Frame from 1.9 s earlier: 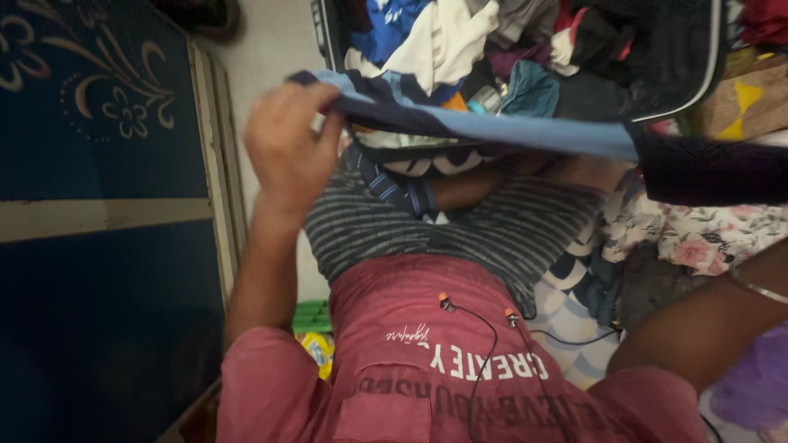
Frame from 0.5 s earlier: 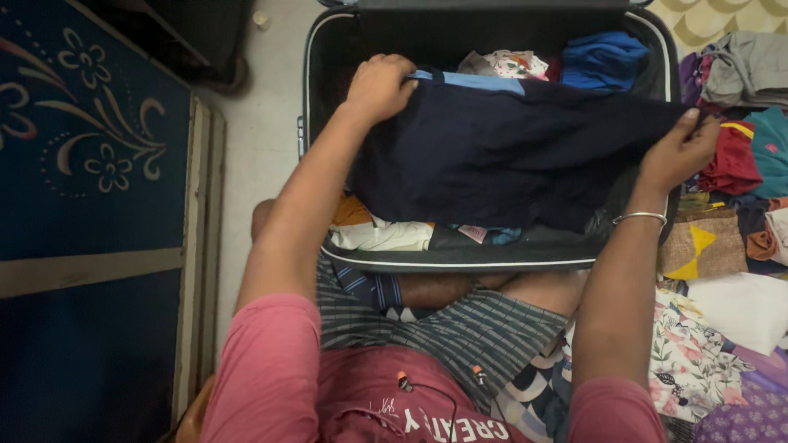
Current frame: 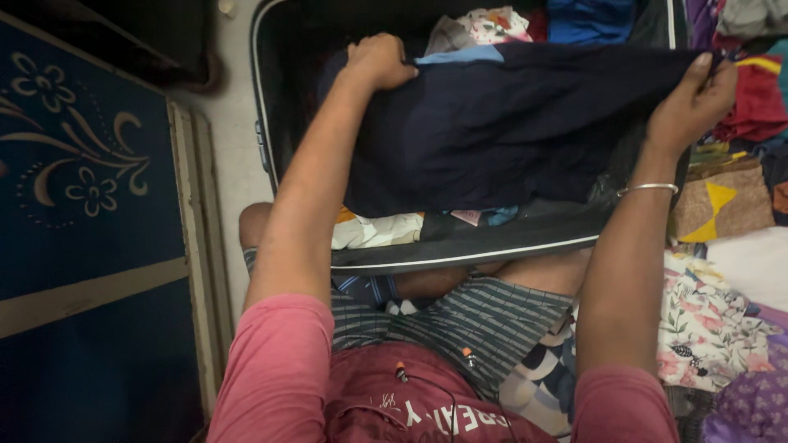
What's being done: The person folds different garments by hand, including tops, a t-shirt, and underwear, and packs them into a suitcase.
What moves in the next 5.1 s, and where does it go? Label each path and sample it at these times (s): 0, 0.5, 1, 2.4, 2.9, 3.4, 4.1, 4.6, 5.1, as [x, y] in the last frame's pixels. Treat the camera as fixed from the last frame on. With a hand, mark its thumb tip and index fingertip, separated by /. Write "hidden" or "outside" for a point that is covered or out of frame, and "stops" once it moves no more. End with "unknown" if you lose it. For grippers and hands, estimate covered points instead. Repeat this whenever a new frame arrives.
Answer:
navy t-shirt with light blue and red panels: [499, 123] [514, 128] [499, 138] [490, 129] [495, 144] [494, 143] [495, 138] [490, 135] [469, 156]
left hand: [412, 75]/[399, 59] [398, 61]/[385, 48] [356, 91]/[352, 77] [396, 92]/[391, 71] [394, 95]/[383, 86] [388, 86]/[380, 81] [378, 59]/[367, 63] [359, 45]/[351, 51] [363, 84]/[354, 84]
right hand: [706, 57]/[702, 76] [737, 59]/[727, 72] [722, 65]/[712, 76] [710, 73]/[706, 89] [706, 81]/[700, 99] [710, 78]/[702, 94] [715, 77]/[711, 96] [725, 77]/[713, 99] [657, 152]/[662, 142]

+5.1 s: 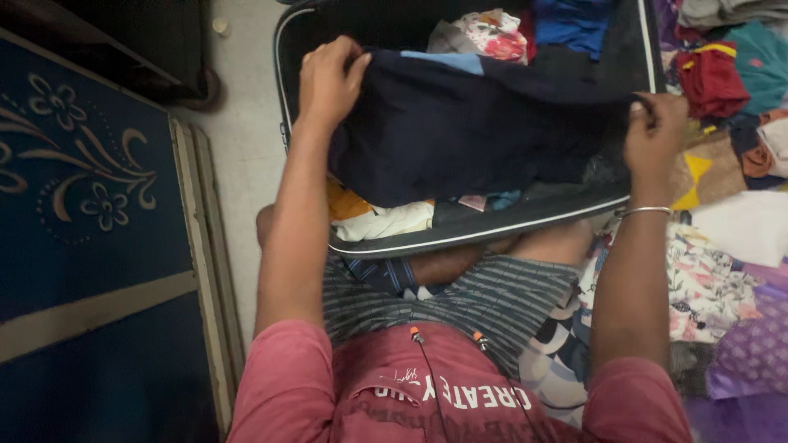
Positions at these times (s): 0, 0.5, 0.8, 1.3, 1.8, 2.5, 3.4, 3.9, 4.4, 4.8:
navy t-shirt with light blue and red panels: [468, 126] [467, 146] [463, 144] [462, 148] [456, 148] [459, 151] [460, 133] [456, 130] [452, 131] [463, 130]
left hand: [366, 58]/[358, 59] [356, 125]/[358, 123] [355, 134]/[357, 124] [365, 139]/[358, 111] [344, 132]/[347, 120] [358, 81]/[358, 58] [334, 73]/[333, 66] [379, 115]/[361, 95] [365, 91]/[358, 87] [370, 110]/[366, 100]
right hand: [641, 112]/[644, 101] [626, 130]/[624, 123] [610, 137]/[612, 132] [589, 152]/[594, 141] [613, 144]/[618, 132] [594, 120]/[599, 105] [628, 92]/[632, 79] [538, 140]/[559, 117] [554, 131]/[564, 120] [641, 90]/[647, 83]

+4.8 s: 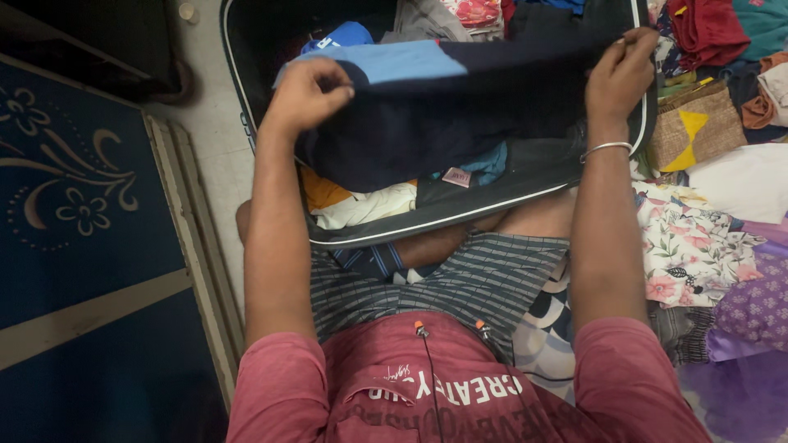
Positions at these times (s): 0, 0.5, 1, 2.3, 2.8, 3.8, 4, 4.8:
left hand: [345, 87]/[340, 77] [343, 80]/[333, 82] [368, 63]/[347, 75] [350, 46]/[333, 48] [365, 68]/[345, 74] [374, 105]/[354, 96] [389, 176]/[377, 155] [373, 165]/[365, 159]
right hand: [622, 45]/[627, 38] [592, 59]/[606, 47] [572, 63]/[594, 54] [583, 47]/[617, 8] [556, 79]/[566, 61] [586, 75]/[587, 64] [541, 125]/[543, 109] [530, 134]/[539, 118]

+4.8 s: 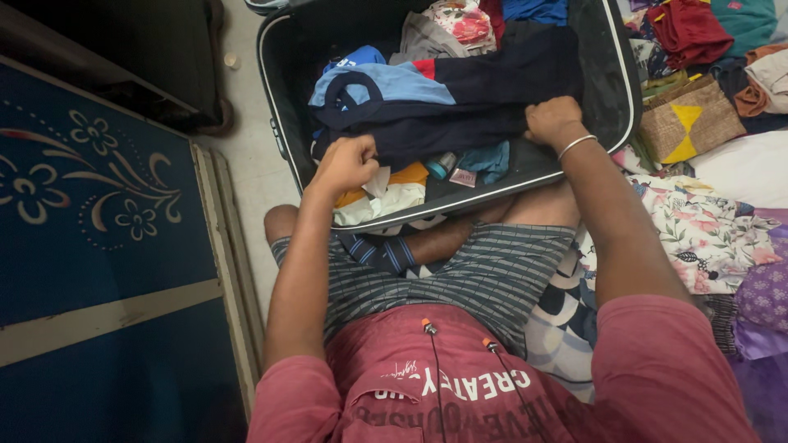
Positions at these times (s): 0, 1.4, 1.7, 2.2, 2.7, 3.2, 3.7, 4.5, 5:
navy t-shirt with light blue and red panels: [446, 96] [444, 84] [442, 90] [437, 89] [434, 90] [426, 88] [368, 95] [333, 101] [379, 93]
left hand: [372, 165]/[364, 160] [360, 92]/[350, 83] [388, 110]/[377, 103] [389, 119]/[378, 103] [385, 120]/[373, 105] [384, 117]/[369, 102] [333, 75]/[326, 76] [279, 59]/[277, 61] [358, 106]/[351, 91]
right hand: [529, 133]/[537, 116] [549, 80]/[559, 78] [549, 77]/[556, 59] [548, 90]/[565, 44] [551, 81]/[565, 52] [534, 61]/[549, 46] [407, 62]/[411, 40] [357, 76]/[356, 71] [411, 124]/[412, 89]

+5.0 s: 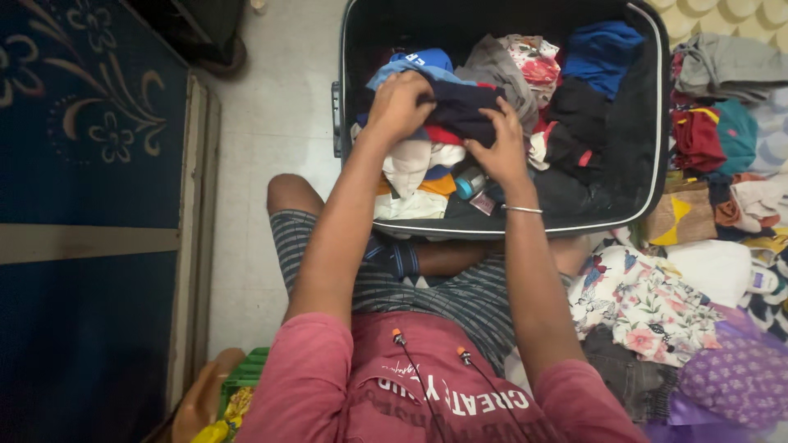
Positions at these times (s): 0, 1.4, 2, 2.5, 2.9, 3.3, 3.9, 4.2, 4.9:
navy t-shirt with light blue and red panels: [456, 106] [485, 115] [490, 127] [581, 155] [556, 248] [588, 280] [599, 289] [576, 305] [574, 276]
left hand: [434, 111]/[431, 95] [423, 65]/[415, 69] [411, 64]/[404, 71] [508, 192]/[547, 196] [491, 208]/[517, 179] [592, 322]/[599, 260] [586, 389]/[619, 339] [552, 276]/[547, 238] [548, 288]/[539, 261]
right hand: [472, 144]/[486, 112] [547, 127]/[551, 118] [557, 133]/[563, 113] [657, 164]/[666, 116] [614, 286]/[627, 261] [613, 292]/[608, 274] [616, 312]/[591, 292] [616, 315]/[595, 286] [601, 311]/[565, 273]

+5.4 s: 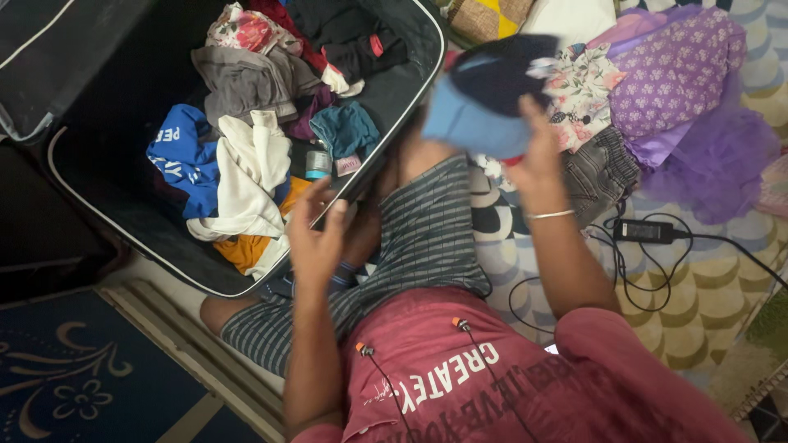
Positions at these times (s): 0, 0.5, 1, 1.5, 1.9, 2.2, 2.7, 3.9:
navy t-shirt with light blue and red panels: [490, 96] outside outside outside outside outside stops
grey garment: [250, 84] [250, 84] [250, 84] [250, 84] [250, 84] [250, 84] [250, 84] [309, 111]
left hand: [341, 204]/[326, 182] [305, 207]/[284, 193] [301, 200]/[282, 190] [300, 199]/[281, 189] [297, 198]/[277, 188] [296, 198]/[277, 191] [289, 202]/[272, 196] [280, 175]/[277, 167]
right hand: [528, 98]/[509, 88] outside outside outside outside outside [289, 94]/[290, 74] [305, 163]/[286, 134]

